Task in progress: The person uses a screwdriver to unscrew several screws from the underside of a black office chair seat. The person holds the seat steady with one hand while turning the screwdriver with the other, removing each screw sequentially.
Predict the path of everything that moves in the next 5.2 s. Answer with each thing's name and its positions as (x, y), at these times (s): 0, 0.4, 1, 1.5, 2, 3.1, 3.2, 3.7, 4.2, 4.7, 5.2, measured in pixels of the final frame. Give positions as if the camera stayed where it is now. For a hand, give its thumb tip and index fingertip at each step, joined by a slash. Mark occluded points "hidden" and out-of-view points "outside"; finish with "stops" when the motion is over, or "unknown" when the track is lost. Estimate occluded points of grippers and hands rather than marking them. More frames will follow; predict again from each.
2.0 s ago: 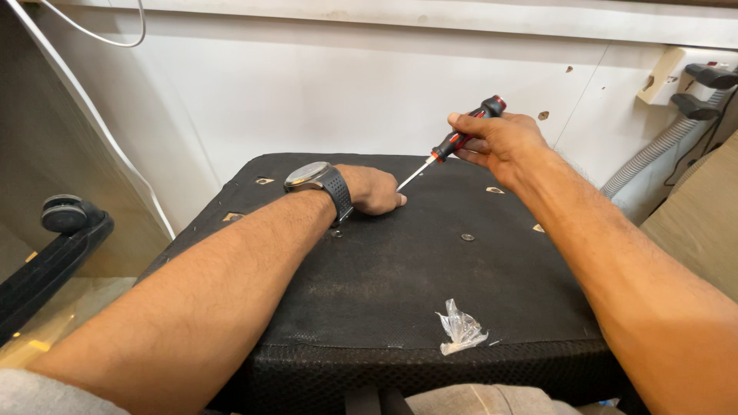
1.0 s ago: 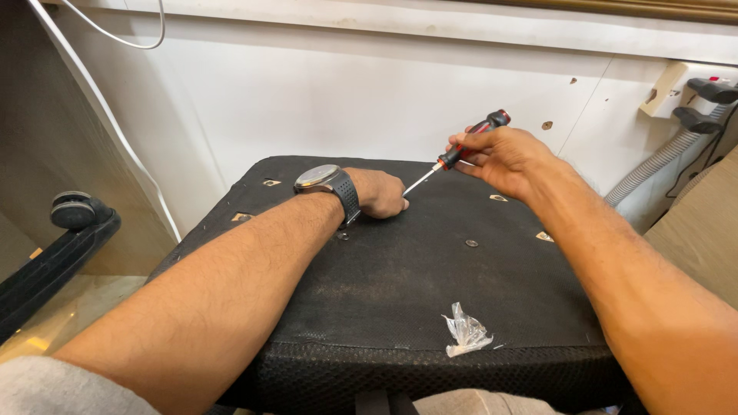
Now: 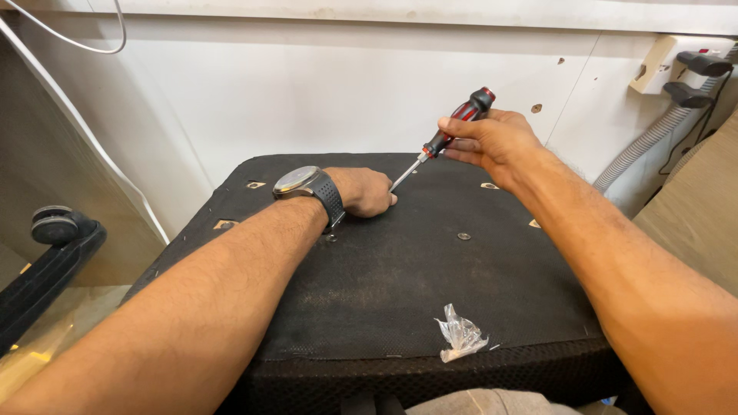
red and black screwdriver: (443, 138) (441, 139) (441, 141) (439, 140) (438, 135) (448, 149) (446, 154) (436, 145) (437, 140) (439, 144) (432, 138)
right hand: (446, 126)/(455, 126) (444, 125)/(446, 122) (440, 123)/(445, 126) (439, 120)/(439, 118) (444, 118)/(442, 107) (448, 129)/(455, 133) (452, 134)/(453, 132) (443, 125)/(444, 121) (444, 123)/(449, 124) (439, 126)/(445, 127) (437, 122)/(439, 116)

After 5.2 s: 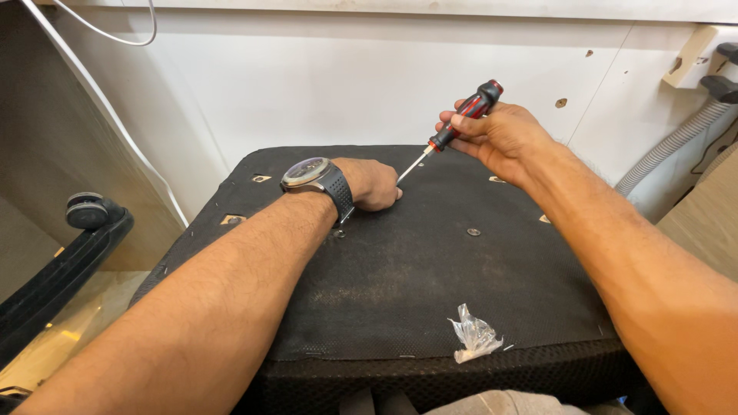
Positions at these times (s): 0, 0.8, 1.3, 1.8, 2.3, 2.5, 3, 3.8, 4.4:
right hand: (454, 115)/(455, 110) (455, 118)/(464, 118) (453, 119)/(458, 113) (453, 120)/(455, 118) (453, 123)/(461, 126) (455, 123)/(456, 121) (455, 119)/(464, 124) (453, 122)/(454, 116) (453, 117)/(457, 123)

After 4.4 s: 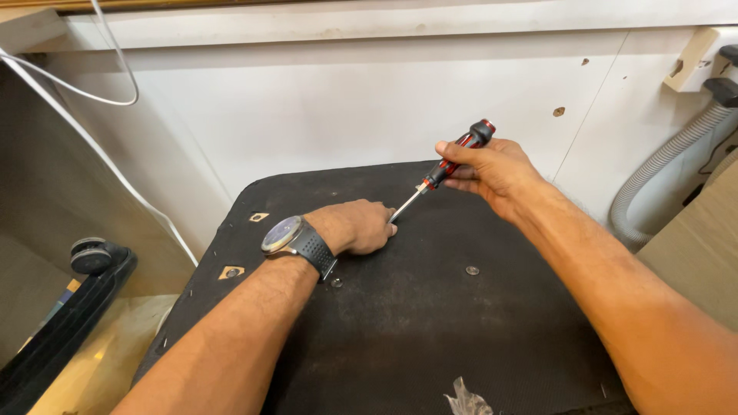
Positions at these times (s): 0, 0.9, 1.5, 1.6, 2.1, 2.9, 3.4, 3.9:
right hand: (446, 150)/(450, 154) (434, 153)/(444, 156) (438, 148)/(439, 145) (441, 152)/(445, 154) (441, 151)/(449, 156) (438, 150)/(439, 142) stops

